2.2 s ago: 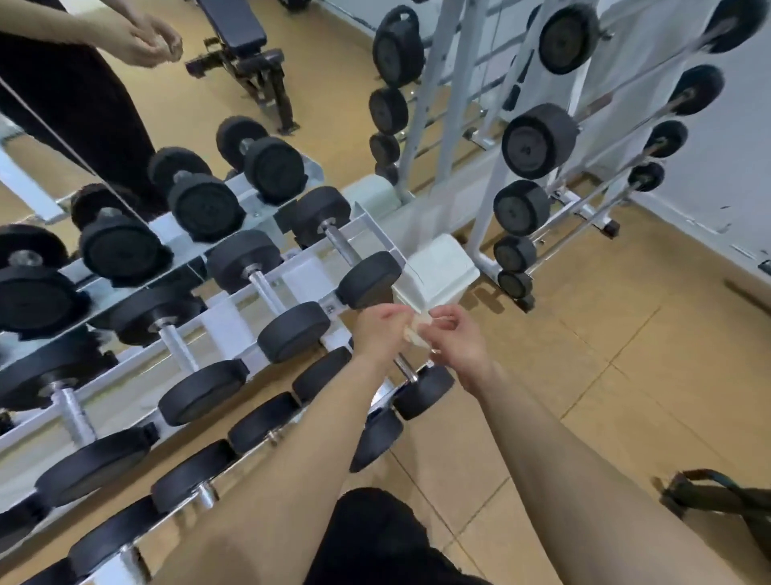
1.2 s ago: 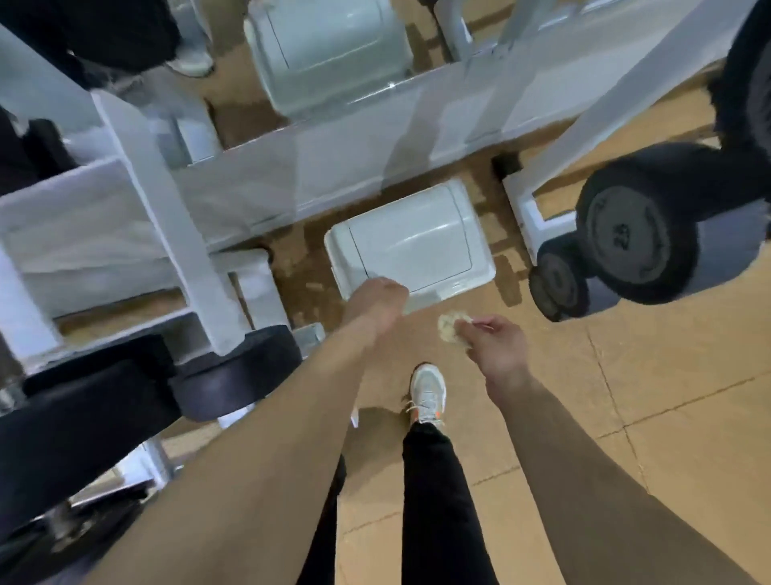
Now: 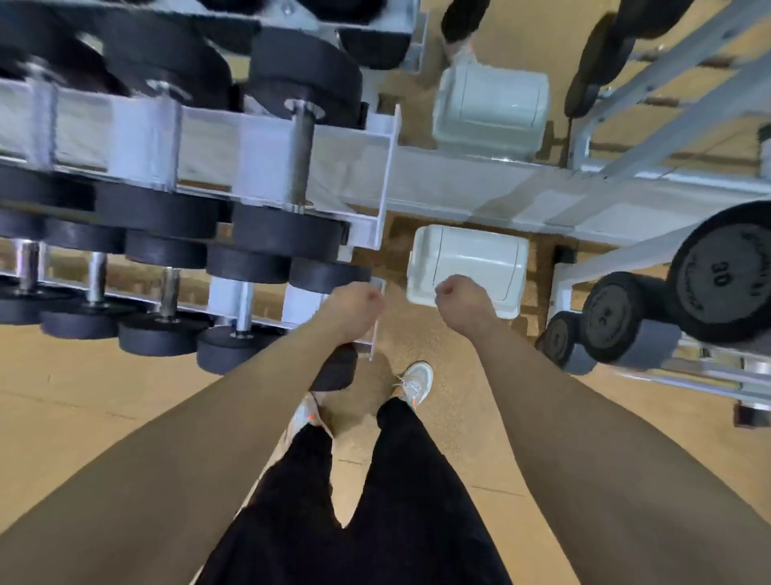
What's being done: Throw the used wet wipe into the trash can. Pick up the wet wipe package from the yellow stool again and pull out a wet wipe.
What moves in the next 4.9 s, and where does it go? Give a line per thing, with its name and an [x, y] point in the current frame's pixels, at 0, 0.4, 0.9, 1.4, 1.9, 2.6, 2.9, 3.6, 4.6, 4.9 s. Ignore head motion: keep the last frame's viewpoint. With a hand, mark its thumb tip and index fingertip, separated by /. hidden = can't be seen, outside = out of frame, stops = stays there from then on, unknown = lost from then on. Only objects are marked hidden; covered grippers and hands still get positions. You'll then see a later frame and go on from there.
left hand: [376, 298]/[379, 309] [136, 358]/[154, 369] outside outside outside outside outside outside outside outside
right hand: [443, 296]/[439, 294] [231, 335]/[242, 337] outside outside outside outside outside outside outside outside

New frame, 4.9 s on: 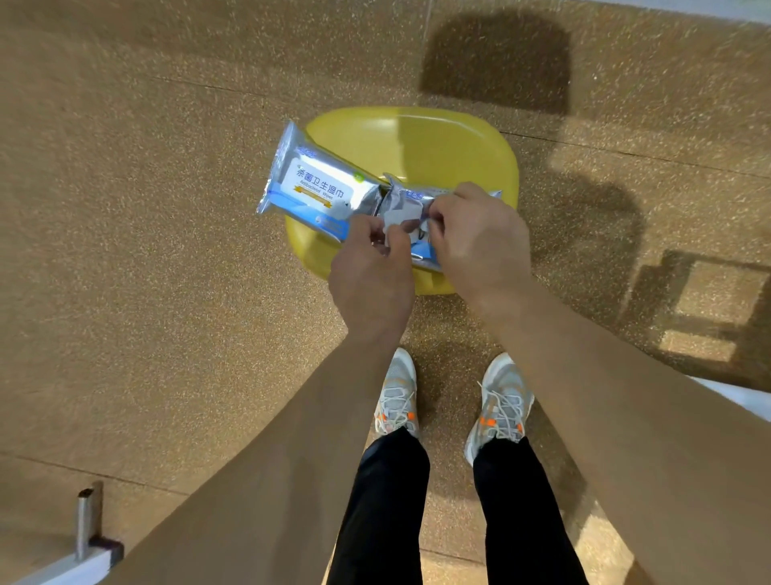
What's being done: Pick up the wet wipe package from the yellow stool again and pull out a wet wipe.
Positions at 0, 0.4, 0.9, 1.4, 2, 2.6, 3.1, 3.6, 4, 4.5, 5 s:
silver and blue wet wipe package: [424, 226] [422, 227] [421, 224] [439, 242] [453, 232] [456, 228] [444, 231] [451, 227] [443, 234] stops
white wet wipe: hidden hidden hidden hidden [499, 238] [510, 327] [484, 296] [510, 289] outside hidden hidden
left hand: [387, 223]/[387, 230] [387, 221]/[385, 228] [421, 242]/[399, 214] [443, 267]/[439, 211] [445, 253]/[434, 208] [443, 274]/[427, 216] [473, 301]/[460, 230] [480, 285]/[474, 216] unknown
right hand: [441, 221]/[436, 218] [449, 230]/[445, 233] [446, 242]/[456, 228] [447, 226]/[460, 229] [514, 230]/[512, 231] [509, 274]/[504, 249] [497, 256]/[479, 228] [535, 263]/[524, 246] outside unknown

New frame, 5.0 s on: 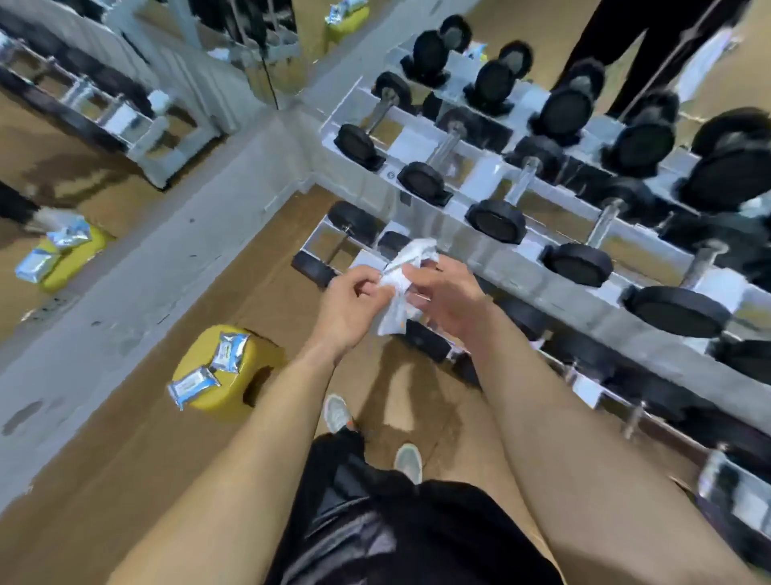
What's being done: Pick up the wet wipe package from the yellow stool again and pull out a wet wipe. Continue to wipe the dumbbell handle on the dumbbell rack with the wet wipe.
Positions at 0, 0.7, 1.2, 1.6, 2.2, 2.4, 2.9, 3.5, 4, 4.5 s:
white wet wipe: [401, 283] [641, 487] outside outside outside outside outside outside outside outside
left hand: [391, 292]/[388, 295] [648, 478]/[646, 483] outside outside outside outside outside outside outside outside
right hand: [405, 276]/[410, 275] [650, 493]/[650, 472] outside outside outside outside outside outside outside outside

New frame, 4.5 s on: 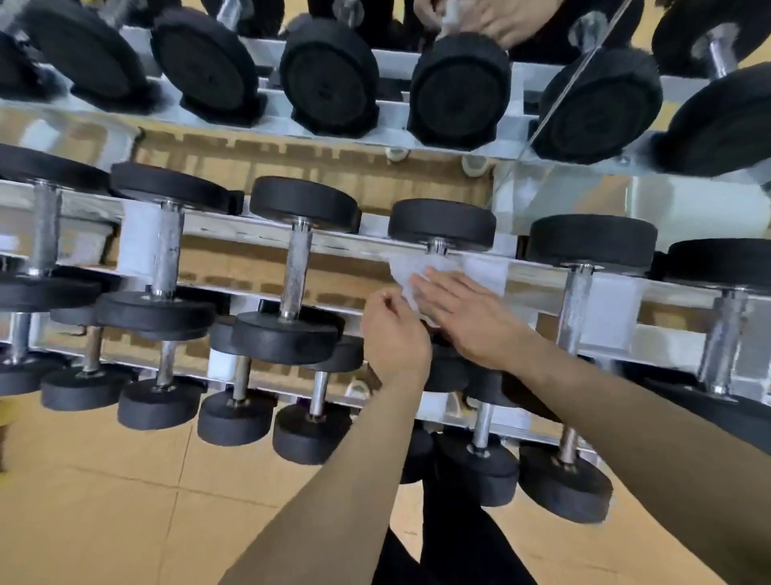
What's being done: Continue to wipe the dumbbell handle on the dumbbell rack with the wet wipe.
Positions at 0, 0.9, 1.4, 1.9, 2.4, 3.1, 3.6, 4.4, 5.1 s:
white wet wipe: [422, 275] [429, 307] [434, 307] [423, 279] [422, 279] [419, 290] [418, 305] [428, 333] [445, 308]
left hand: [388, 298]/[395, 295] [382, 293]/[396, 300] [411, 286]/[412, 303] [373, 287]/[371, 278] [377, 290]/[382, 286] [376, 287]/[384, 289] [377, 287]/[385, 291] [414, 309]/[418, 310] [430, 285]/[450, 253]
right hand: [444, 320]/[416, 295] [455, 338]/[410, 331] [451, 298]/[449, 310] [432, 275]/[460, 279] [407, 250]/[410, 258] [404, 258]/[412, 264] [398, 280]/[407, 288] [423, 328]/[426, 315] [457, 311]/[441, 296]

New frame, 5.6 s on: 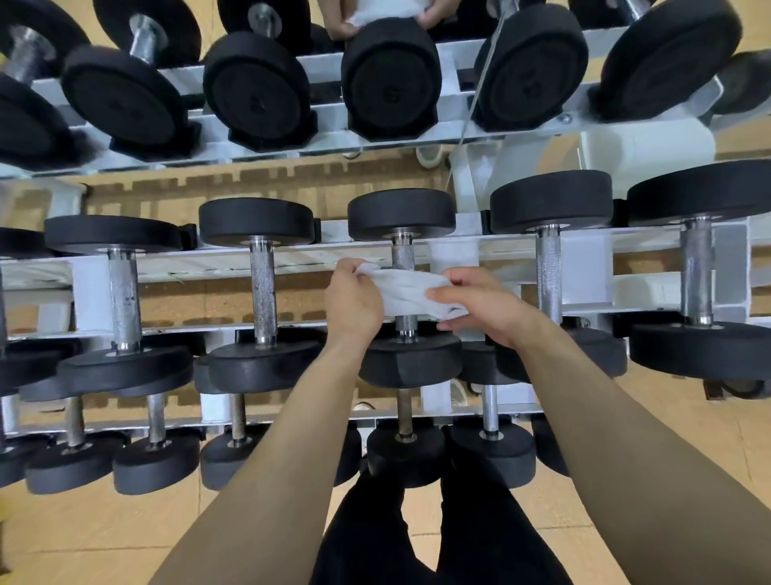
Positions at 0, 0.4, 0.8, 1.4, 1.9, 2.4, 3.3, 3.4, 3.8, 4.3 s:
white wet wipe: [410, 292] [407, 271] [409, 265] [407, 286] [402, 255] [401, 278] [402, 329] [393, 274] [397, 328] [391, 272]
left hand: [356, 276]/[369, 268] [389, 245]/[385, 259] [366, 250]/[373, 268] [402, 276]/[390, 269] [368, 289]/[374, 288] [360, 294]/[371, 291] [344, 300]/[353, 297] stops
right hand: [424, 294]/[434, 301] [424, 253]/[430, 259] [427, 256]/[426, 259] [412, 289]/[398, 266] [417, 265]/[405, 251] [418, 269]/[406, 261] [415, 327]/[409, 329] [417, 276]/[407, 270] [414, 323]/[401, 330] [422, 266]/[396, 264]

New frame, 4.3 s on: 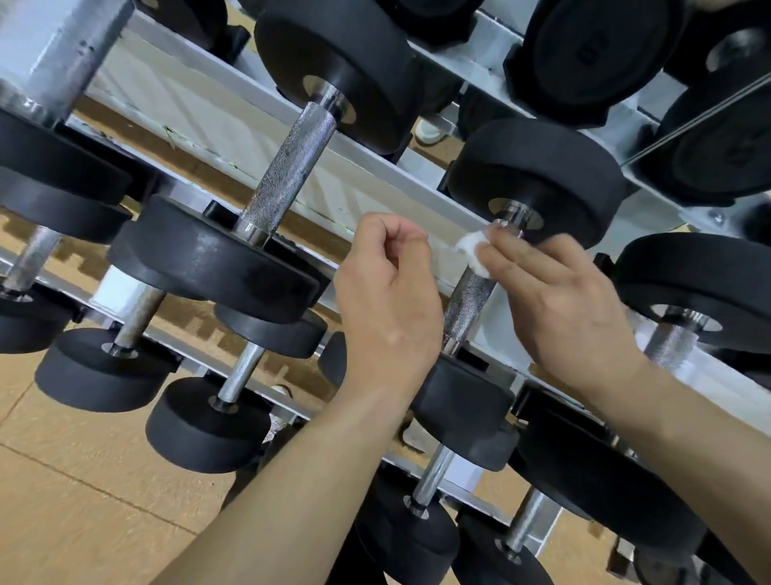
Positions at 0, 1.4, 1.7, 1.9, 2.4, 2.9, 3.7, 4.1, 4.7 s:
white wet wipe: [473, 251] [463, 306] [477, 249] [458, 282] [459, 295] [476, 215] [456, 250] [493, 251] [545, 268]
left hand: [414, 235]/[428, 237] [412, 231]/[430, 239] [411, 231]/[429, 239] [412, 232]/[428, 238] [409, 234]/[425, 239] [410, 233]/[427, 237] [392, 236]/[413, 236] [435, 239]/[450, 244] [544, 238]/[558, 229]
right hand: [521, 267]/[486, 245] [489, 329]/[444, 309] [510, 271]/[493, 223] [487, 317]/[445, 279] [494, 323]/[438, 318] [549, 260]/[488, 232] [518, 283]/[465, 257] [555, 314]/[500, 272] [650, 356]/[631, 304]

